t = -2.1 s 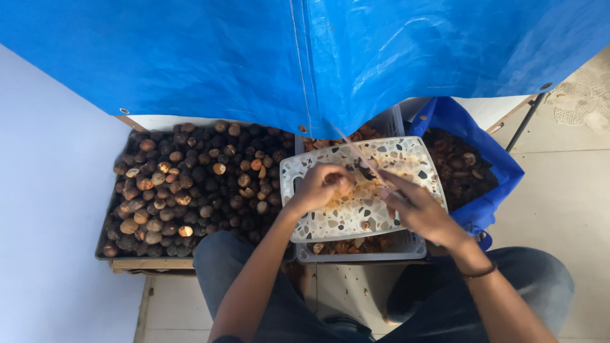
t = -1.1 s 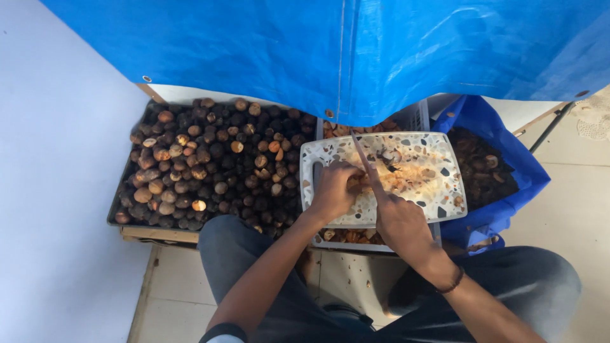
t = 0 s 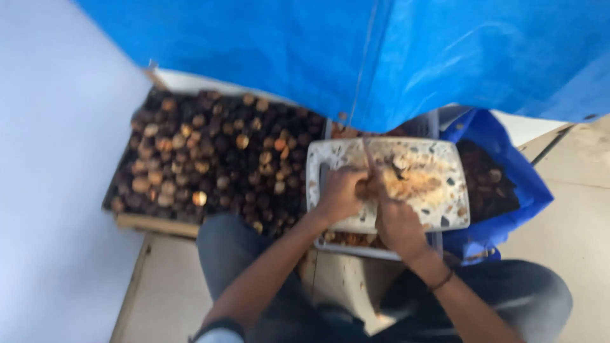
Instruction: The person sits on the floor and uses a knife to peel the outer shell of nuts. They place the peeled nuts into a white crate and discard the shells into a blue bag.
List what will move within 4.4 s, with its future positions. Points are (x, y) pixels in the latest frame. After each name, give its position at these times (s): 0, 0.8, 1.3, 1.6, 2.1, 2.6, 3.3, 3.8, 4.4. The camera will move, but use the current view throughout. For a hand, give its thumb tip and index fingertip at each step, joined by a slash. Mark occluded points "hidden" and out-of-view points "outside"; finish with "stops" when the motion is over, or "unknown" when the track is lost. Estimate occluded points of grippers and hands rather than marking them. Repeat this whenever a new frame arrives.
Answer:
kitchen knife with pink blade: (376, 176) (464, 178) (502, 178) (494, 179) (466, 168) (466, 168) (466, 168) (466, 174) (449, 186)
round brown nut: (365, 189) (396, 174) (407, 161) (402, 163) (395, 161) (407, 177) (397, 177) (384, 168) (385, 180)
left hand: (369, 188)/(367, 185) (397, 178)/(395, 167) (405, 164)/(418, 138) (406, 172)/(413, 158) (408, 167)/(396, 151) (409, 170)/(407, 168) (406, 168)/(402, 162) (397, 175)/(391, 155) (386, 187)/(386, 174)
right hand: (383, 205)/(377, 174) (459, 185)/(445, 154) (474, 190)/(470, 157) (462, 196)/(463, 170) (423, 171)/(419, 156) (426, 169)/(416, 173) (499, 162)/(494, 159) (428, 199)/(447, 184) (432, 207)/(426, 189)

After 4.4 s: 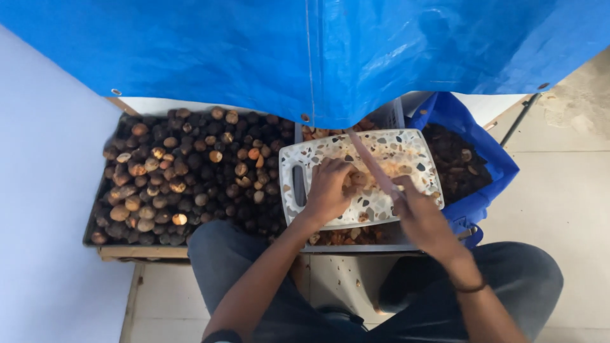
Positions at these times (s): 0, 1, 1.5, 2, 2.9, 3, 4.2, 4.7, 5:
kitchen knife with pink blade: (383, 180) (357, 179) (353, 175) (362, 174) (413, 159) (408, 165) (355, 185) (341, 186) (358, 182)
left hand: (357, 187)/(355, 174) (363, 185)/(360, 184) (359, 182)/(356, 188) (361, 183)/(358, 173) (365, 148)/(367, 148) (363, 147)/(368, 147) (197, 138)/(201, 142) (260, 204)/(253, 199) (253, 187)/(252, 188)
right hand: (400, 201)/(393, 183) (378, 211)/(366, 174) (373, 213)/(363, 175) (385, 173)/(373, 150) (406, 173)/(403, 155) (399, 171)/(395, 152) (392, 192)/(389, 173) (382, 193)/(375, 165) (399, 190)/(387, 166)

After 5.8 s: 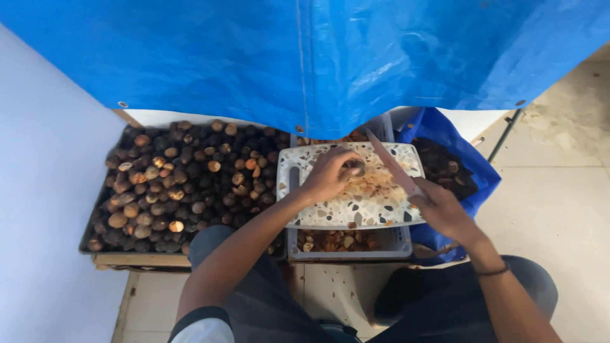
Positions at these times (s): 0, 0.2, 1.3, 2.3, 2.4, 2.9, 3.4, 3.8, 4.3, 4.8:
kitchen knife with pink blade: (404, 180) (390, 182) (375, 178) (365, 170) (364, 169) (360, 166) (359, 167) (356, 163) stops
round dark brown nut: (354, 168) (356, 166) (348, 177) (349, 178) (349, 178) (352, 180) (351, 180) hidden hidden hidden
left hand: (361, 169)/(364, 159) (363, 167)/(362, 156) (360, 176)/(359, 167) (363, 180)/(358, 170) (363, 179)/(359, 171) (357, 179)/(356, 173) (356, 177)/(355, 173) (349, 144)/(344, 143) (368, 140)/(343, 133) (368, 138)/(345, 135)
right hand: (410, 195)/(408, 177) (402, 196)/(392, 189) (388, 199)/(379, 167) (375, 198)/(368, 164) (373, 197)/(367, 163) (371, 196)/(365, 163) (368, 193)/(359, 162) (367, 193)/(357, 158) (366, 196)/(361, 163) (362, 192)/(361, 160)

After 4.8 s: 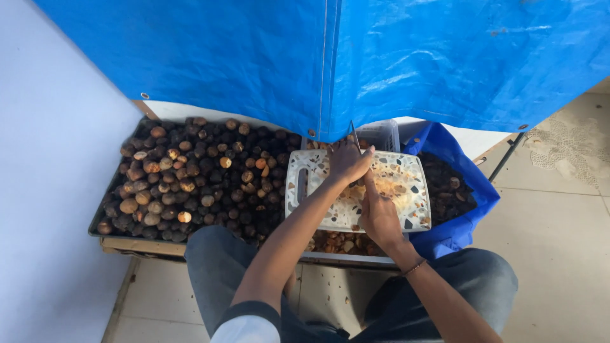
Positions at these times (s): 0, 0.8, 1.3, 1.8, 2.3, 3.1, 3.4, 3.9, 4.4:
kitchen knife with pink blade: (365, 170) (369, 168) (367, 166) (368, 164) (376, 181) (367, 182) (376, 177) stops
round dark brown nut: hidden hidden hidden hidden (356, 178) (346, 158) (358, 163) (366, 167) (361, 168)
left hand: (377, 148)/(354, 144) (376, 136)/(358, 143) (372, 135)/(358, 146) (378, 131)/(366, 126) (357, 181)/(357, 172) (358, 159)/(361, 149) (359, 163)/(361, 156) (369, 169)/(365, 163) (364, 169)/(363, 164)
right hand: (366, 198)/(369, 168) (371, 196)/(370, 168) (366, 193)/(364, 166) (364, 188)/(365, 164) (377, 193)/(384, 167) (375, 204)/(370, 184) (368, 169)/(370, 153) (376, 158)/(375, 163) (382, 156)/(380, 160)

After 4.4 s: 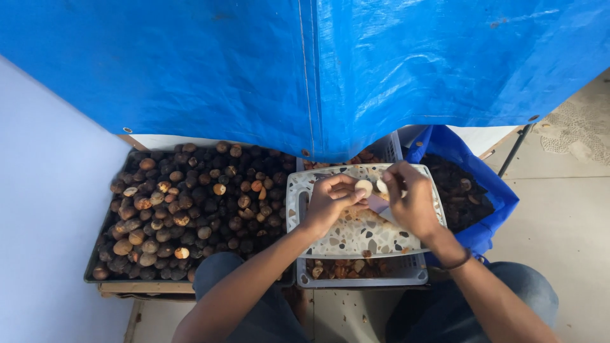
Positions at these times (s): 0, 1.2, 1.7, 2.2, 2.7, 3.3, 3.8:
round dark brown nut: (363, 189) (361, 194) (360, 198) (351, 193) (359, 203) (363, 195) (360, 199)
left hand: (365, 190)/(364, 183) (358, 185)/(366, 178) (360, 189)/(373, 183) (350, 183)/(358, 185) (360, 189)/(363, 199) (366, 191)/(373, 200) (369, 201)/(368, 203)
right hand: (384, 174)/(383, 179) (367, 194)/(365, 189) (377, 193)/(375, 191) (460, 193)/(471, 202) (369, 202)/(367, 193) (389, 178)/(385, 178) (399, 188)/(397, 180)

